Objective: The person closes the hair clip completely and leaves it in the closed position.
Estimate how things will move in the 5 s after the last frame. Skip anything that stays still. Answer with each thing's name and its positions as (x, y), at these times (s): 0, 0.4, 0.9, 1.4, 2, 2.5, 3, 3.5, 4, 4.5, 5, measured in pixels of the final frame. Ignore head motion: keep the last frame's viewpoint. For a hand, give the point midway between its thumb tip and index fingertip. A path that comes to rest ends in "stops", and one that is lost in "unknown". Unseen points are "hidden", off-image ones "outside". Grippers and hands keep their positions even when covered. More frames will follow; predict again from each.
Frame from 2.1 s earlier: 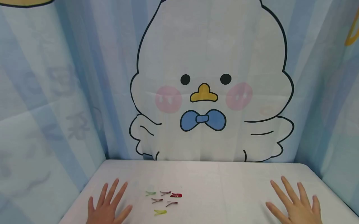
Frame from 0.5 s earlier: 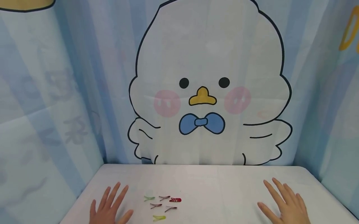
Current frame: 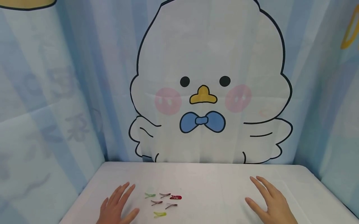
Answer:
yellow snap hair clip: (160, 215) (160, 215) (160, 215) (160, 215) (160, 215) (160, 215) (161, 214) (168, 208) (178, 202) (184, 197) (191, 196)
left hand: (140, 194) (143, 195) (148, 194) (156, 199) (159, 209) (160, 213) (160, 212) (168, 207) (177, 201) (183, 195) (189, 193)
right hand: (248, 186) (235, 185) (218, 182) (213, 181) (212, 181) (212, 182) (212, 183) (209, 187) (206, 188) (204, 187) (201, 189)

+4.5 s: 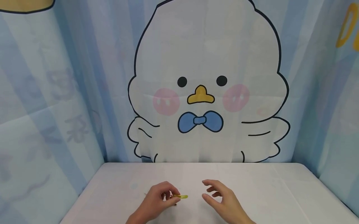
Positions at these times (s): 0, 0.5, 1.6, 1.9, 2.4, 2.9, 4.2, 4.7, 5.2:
yellow snap hair clip: (182, 197) (189, 195) (196, 194) (196, 194) (197, 194) (196, 193) (197, 192) (197, 195) (206, 192)
left hand: (181, 195) (187, 193) (194, 190) (193, 189) (192, 190) (192, 191) (192, 189) (192, 191) (181, 190)
right hand: (202, 186) (199, 188) (200, 192) (200, 192) (200, 191) (199, 190) (198, 190) (199, 195) (208, 191)

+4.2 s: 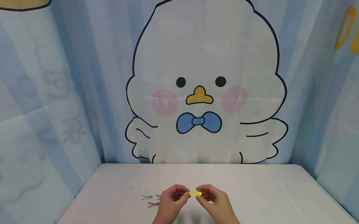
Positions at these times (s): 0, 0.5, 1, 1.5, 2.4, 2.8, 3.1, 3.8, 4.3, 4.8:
yellow snap hair clip: (195, 194) (195, 196) (204, 193) (219, 188) (227, 190) (228, 193) (228, 194) (231, 195) stops
left hand: (190, 190) (190, 192) (179, 191) (164, 190) (155, 192) (152, 196) (151, 197) (152, 199) (152, 201) (153, 203)
right hand: (197, 191) (197, 196) (207, 192) (222, 188) (230, 190) (230, 193) (230, 193) (229, 188) (224, 186) (220, 187)

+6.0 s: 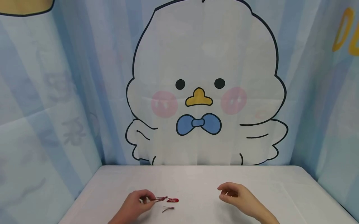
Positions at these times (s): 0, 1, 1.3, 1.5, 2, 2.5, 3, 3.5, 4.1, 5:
red snap hair clip: (159, 200) (183, 196) (188, 196) (192, 197) (195, 197) (194, 197) (194, 196) (194, 197) (194, 197) (198, 195)
left hand: (157, 199) (180, 195) (184, 194) (188, 194) (192, 195) (190, 194) (190, 195) (190, 196) (190, 194) (184, 193)
right hand: (219, 192) (208, 191) (203, 192) (200, 192) (199, 195) (198, 194) (198, 194) (198, 196) (196, 196) (201, 195)

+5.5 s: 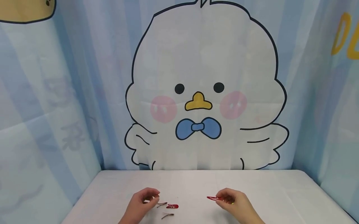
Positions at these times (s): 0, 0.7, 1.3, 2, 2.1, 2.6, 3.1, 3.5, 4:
red snap hair clip: (214, 198) (224, 200) (228, 206) (228, 211) (228, 211) (231, 212) stops
left hand: (160, 193) (147, 192) (143, 193) (144, 199) stops
right hand: (216, 199) (227, 199) (233, 205) (234, 209) (234, 209) (233, 204) (230, 200) stops

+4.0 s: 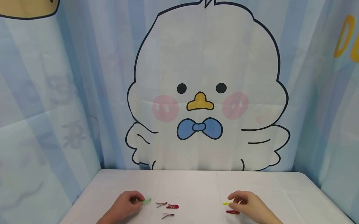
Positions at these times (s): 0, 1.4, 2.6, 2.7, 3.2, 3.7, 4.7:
green snap hair clip: (146, 201) (174, 197) (195, 206) (195, 206) (194, 208) (194, 204) (195, 202)
left hand: (145, 201) (171, 198) (191, 204) (192, 204) (192, 205) (192, 201) (192, 200)
right hand: (228, 200) (214, 197) (201, 202) (200, 203) (199, 204) (200, 201) (198, 201)

